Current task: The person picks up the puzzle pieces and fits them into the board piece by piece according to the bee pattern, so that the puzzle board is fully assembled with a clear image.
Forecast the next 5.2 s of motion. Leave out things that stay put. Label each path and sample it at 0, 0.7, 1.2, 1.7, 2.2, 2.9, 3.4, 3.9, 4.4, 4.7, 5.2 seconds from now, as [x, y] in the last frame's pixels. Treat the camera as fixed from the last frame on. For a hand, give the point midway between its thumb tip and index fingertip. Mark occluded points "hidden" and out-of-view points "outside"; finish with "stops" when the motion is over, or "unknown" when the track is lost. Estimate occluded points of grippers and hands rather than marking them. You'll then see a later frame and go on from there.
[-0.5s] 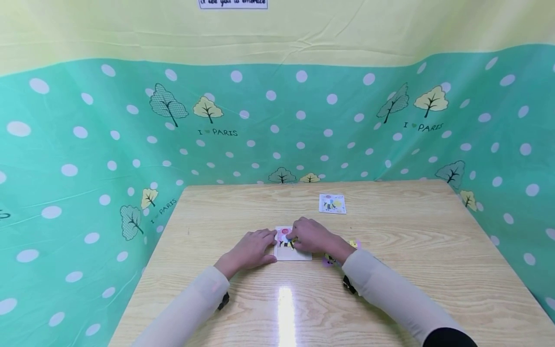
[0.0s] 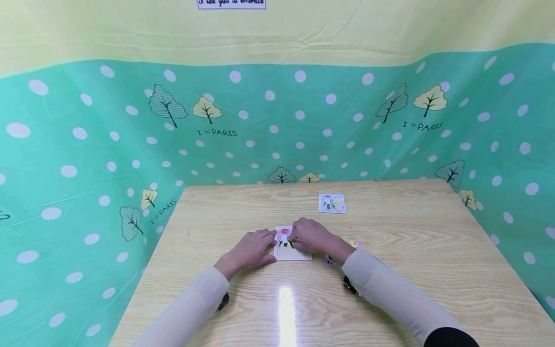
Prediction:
yellow bee-face puzzle piece: [353, 244] [353, 244] [353, 244] [353, 244] [353, 244] [353, 244] [352, 246] [350, 243] [337, 240] [328, 239] [317, 238]
right hand: [287, 244] [289, 243] [301, 237] [318, 238] [335, 240] [351, 245] [352, 246] [348, 243] [335, 239] [326, 239] [315, 238]

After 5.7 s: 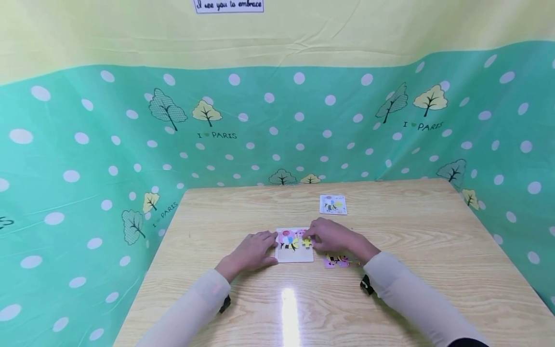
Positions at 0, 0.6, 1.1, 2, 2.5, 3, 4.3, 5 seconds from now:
pink corner puzzle piece with black stripe: [330, 262] [330, 262] [330, 262] [330, 262] [330, 262] [330, 261] [315, 253] [300, 253]
right hand: [306, 243] [302, 246] [300, 245] [304, 249] [318, 253] [324, 265] [309, 256] [295, 255]

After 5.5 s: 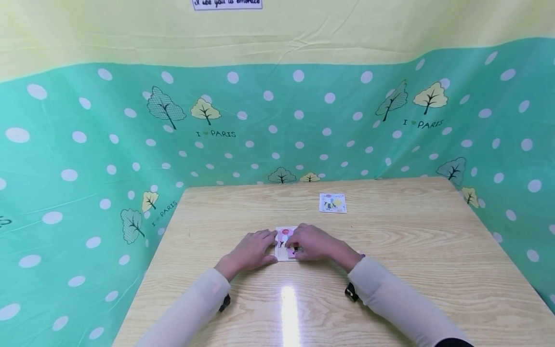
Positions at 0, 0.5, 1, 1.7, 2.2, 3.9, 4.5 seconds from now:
right hand: [288, 254] [282, 254] [279, 254] [278, 255] [280, 252] [325, 251] [339, 261]

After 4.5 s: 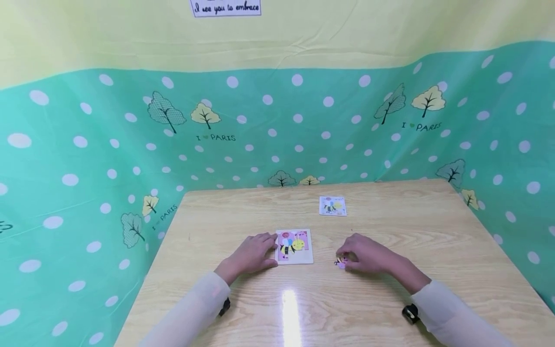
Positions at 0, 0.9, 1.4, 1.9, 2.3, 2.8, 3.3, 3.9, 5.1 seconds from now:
pink edge puzzle piece with bee belly: [342, 262] [342, 264] [340, 263] [326, 253] [313, 251] [301, 252] [296, 254] stops
right hand: [339, 264] [340, 266] [338, 264] [323, 254] [309, 253] [297, 256] [291, 257] [289, 257] [296, 252]

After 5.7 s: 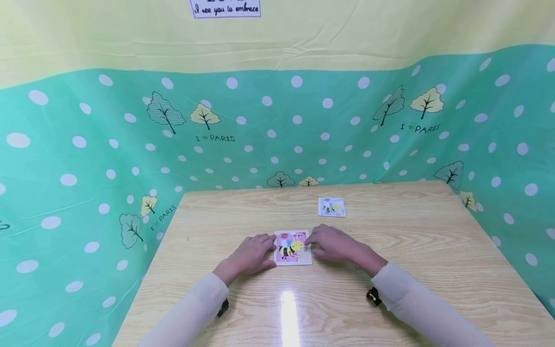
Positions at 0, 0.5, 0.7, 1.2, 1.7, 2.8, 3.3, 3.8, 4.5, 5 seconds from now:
pink corner puzzle piece with orange spot: hidden hidden hidden [359, 264] [359, 264] [354, 261] [338, 255] [327, 252] [311, 255] hidden
right hand: [306, 251] [319, 253] [325, 255] [345, 256] [353, 261] [351, 262] [335, 256] [324, 254] [308, 257] unknown

